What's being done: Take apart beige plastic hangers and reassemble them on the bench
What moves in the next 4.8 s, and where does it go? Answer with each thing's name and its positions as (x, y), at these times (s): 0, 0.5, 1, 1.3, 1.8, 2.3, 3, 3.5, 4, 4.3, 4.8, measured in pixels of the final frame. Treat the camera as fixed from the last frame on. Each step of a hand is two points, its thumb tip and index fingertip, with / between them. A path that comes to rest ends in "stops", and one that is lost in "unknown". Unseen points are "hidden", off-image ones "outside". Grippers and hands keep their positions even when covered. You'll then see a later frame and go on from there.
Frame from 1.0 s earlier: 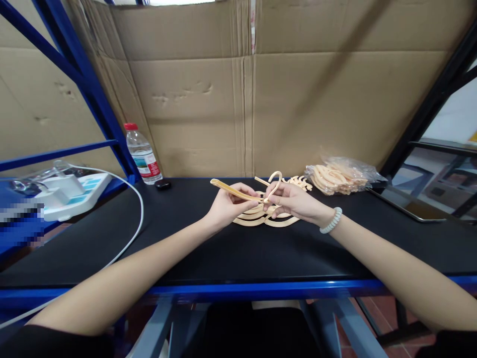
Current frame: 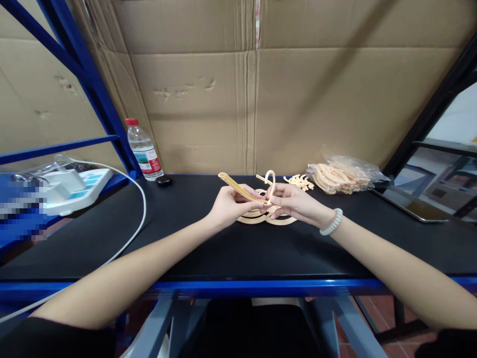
beige plastic hanger arm: (240, 189) (242, 190) (240, 189) (239, 188) (238, 185) (236, 183) (230, 187) (225, 187) (224, 187) (225, 185) (235, 188)
beige plastic hanger hook: (271, 181) (272, 181) (275, 179) (277, 178) (277, 178) (276, 176) (261, 175) (254, 172) (252, 172) (251, 174) (258, 182)
beige plastic hanger arm: (265, 180) (265, 180) (265, 180) (265, 180) (265, 180) (265, 180) (265, 180) (267, 182) (273, 174) (283, 167) (281, 173)
left hand: (267, 207)/(261, 199) (268, 207)/(261, 200) (269, 206)/(261, 199) (269, 206)/(261, 198) (269, 203)/(261, 197) (265, 198)/(256, 194) (262, 195)/(247, 197) (256, 191)/(253, 183) (257, 192)/(256, 186) (260, 195)/(257, 190) (263, 205)/(257, 199)
right hand: (269, 200)/(270, 200) (266, 198)/(269, 199) (264, 197)/(273, 197) (264, 196)/(274, 196) (264, 196)/(275, 196) (264, 194)/(271, 196) (279, 166)/(276, 167) (271, 189)/(273, 184) (284, 184)/(286, 183) (277, 190)/(281, 186) (270, 200)/(265, 190)

